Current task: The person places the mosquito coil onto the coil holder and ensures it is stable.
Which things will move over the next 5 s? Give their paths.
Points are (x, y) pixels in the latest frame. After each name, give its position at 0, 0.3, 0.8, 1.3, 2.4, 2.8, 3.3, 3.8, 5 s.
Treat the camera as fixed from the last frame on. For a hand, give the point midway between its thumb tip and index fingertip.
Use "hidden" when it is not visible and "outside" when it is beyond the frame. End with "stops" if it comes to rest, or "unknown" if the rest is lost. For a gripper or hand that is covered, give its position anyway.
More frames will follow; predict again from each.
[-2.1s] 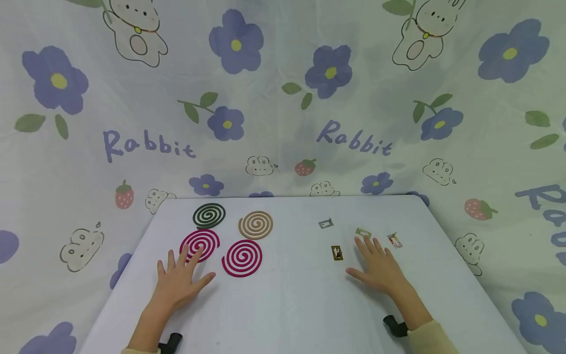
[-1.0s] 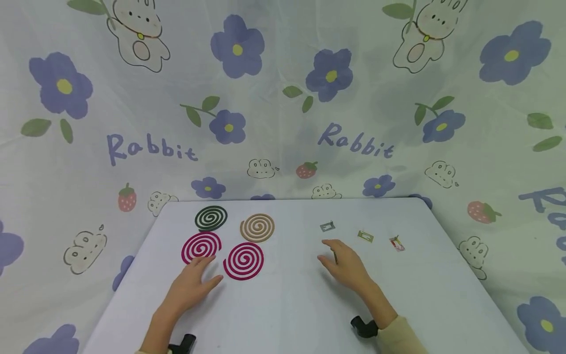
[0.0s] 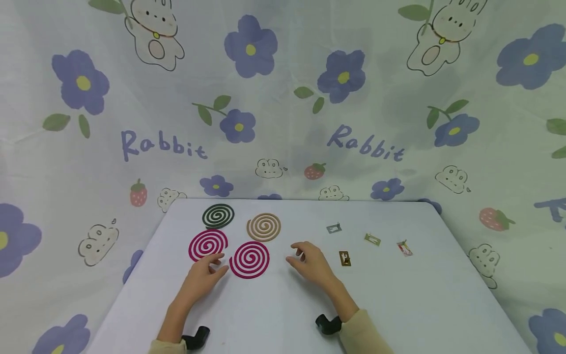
magenta spiral mosquito coil: (250, 260) (250, 260) (250, 260) (250, 260) (251, 259) (250, 259) (253, 254) (261, 252) (281, 253)
left hand: (219, 265) (221, 264) (221, 263) (224, 258) (232, 257) (232, 257) (235, 251) (242, 248) (264, 251)
right hand: (284, 256) (274, 259) (262, 261) (260, 262) (257, 266) (256, 266) (259, 258) (267, 251) (286, 249)

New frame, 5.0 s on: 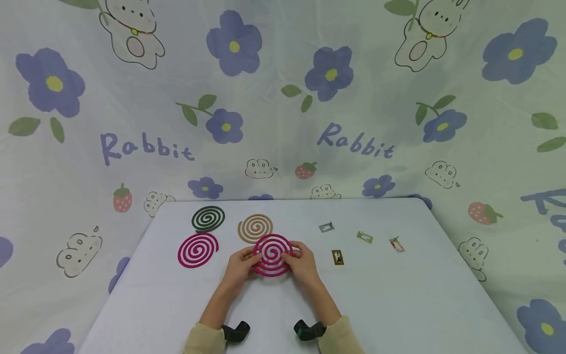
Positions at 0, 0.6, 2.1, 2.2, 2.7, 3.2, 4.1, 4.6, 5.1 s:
magenta spiral mosquito coil: (272, 255) (283, 255) (310, 256) (312, 256) (320, 255) (327, 252) (339, 255) stops
left hand: (256, 254) (266, 254) (294, 254) (296, 254) (305, 254) (314, 254) (327, 253) stops
right hand: (278, 250) (288, 252) (315, 254) (317, 254) (326, 253) (333, 250) (343, 249) stops

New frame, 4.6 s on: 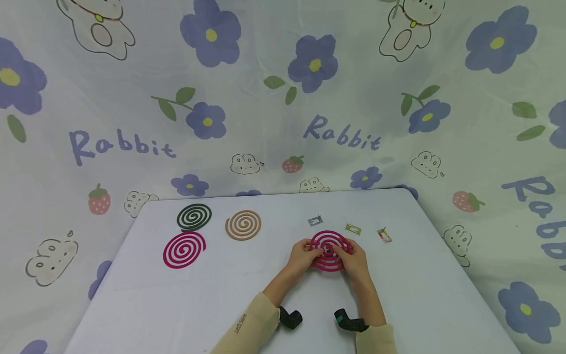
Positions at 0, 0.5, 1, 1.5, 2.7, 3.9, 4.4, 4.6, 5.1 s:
left hand: (317, 249) (317, 250) (318, 251) (318, 251) (318, 252) (316, 251) (313, 252) (309, 254) (302, 256)
right hand: (333, 244) (333, 246) (333, 246) (332, 247) (332, 248) (333, 250) (335, 251) (336, 252) (339, 256)

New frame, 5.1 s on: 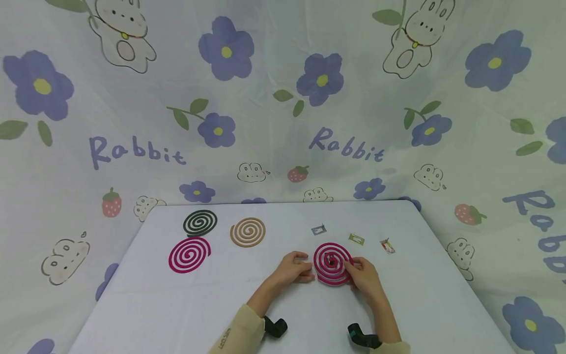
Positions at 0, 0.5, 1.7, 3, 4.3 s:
left hand: (306, 263) (296, 266) (238, 255) (191, 214) (212, 218)
right hand: (343, 264) (351, 268) (338, 242) (274, 218) (262, 225)

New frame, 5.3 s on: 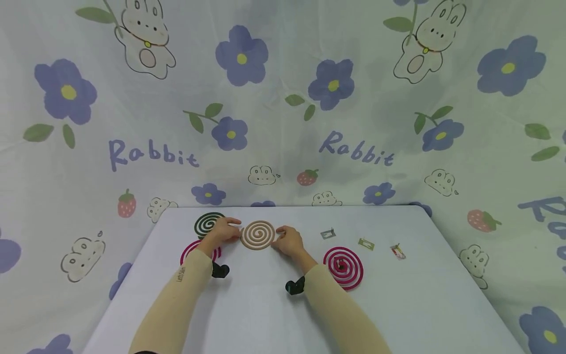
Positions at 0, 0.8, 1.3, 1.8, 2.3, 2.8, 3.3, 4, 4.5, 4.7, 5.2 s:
tan spiral mosquito coil: (258, 235) (258, 234) (258, 235) (258, 233) (264, 228) (269, 227) (274, 228) (279, 230) (285, 230) (289, 229) (296, 226)
left hand: (234, 231) (236, 235) (237, 234) (237, 230) (246, 224) (251, 224) (257, 225) (265, 226) (272, 225) (276, 223) (285, 217)
right hand: (268, 240) (265, 241) (264, 241) (264, 239) (267, 232) (274, 229) (278, 230) (284, 232) (288, 234) (291, 233) (296, 230)

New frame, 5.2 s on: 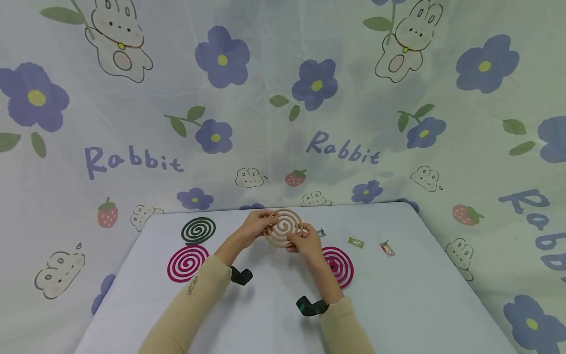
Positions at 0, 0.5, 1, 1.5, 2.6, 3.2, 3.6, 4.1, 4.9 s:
tan spiral mosquito coil: (284, 228) (287, 217) (298, 201) (308, 205) (317, 213) (322, 219) (322, 221) (320, 223) (321, 227)
left hand: (273, 220) (280, 205) (288, 193) (295, 196) (304, 210) (310, 215) (309, 218) (308, 220) (310, 224)
right hand: (285, 232) (287, 222) (302, 202) (310, 205) (321, 210) (325, 214) (324, 217) stops

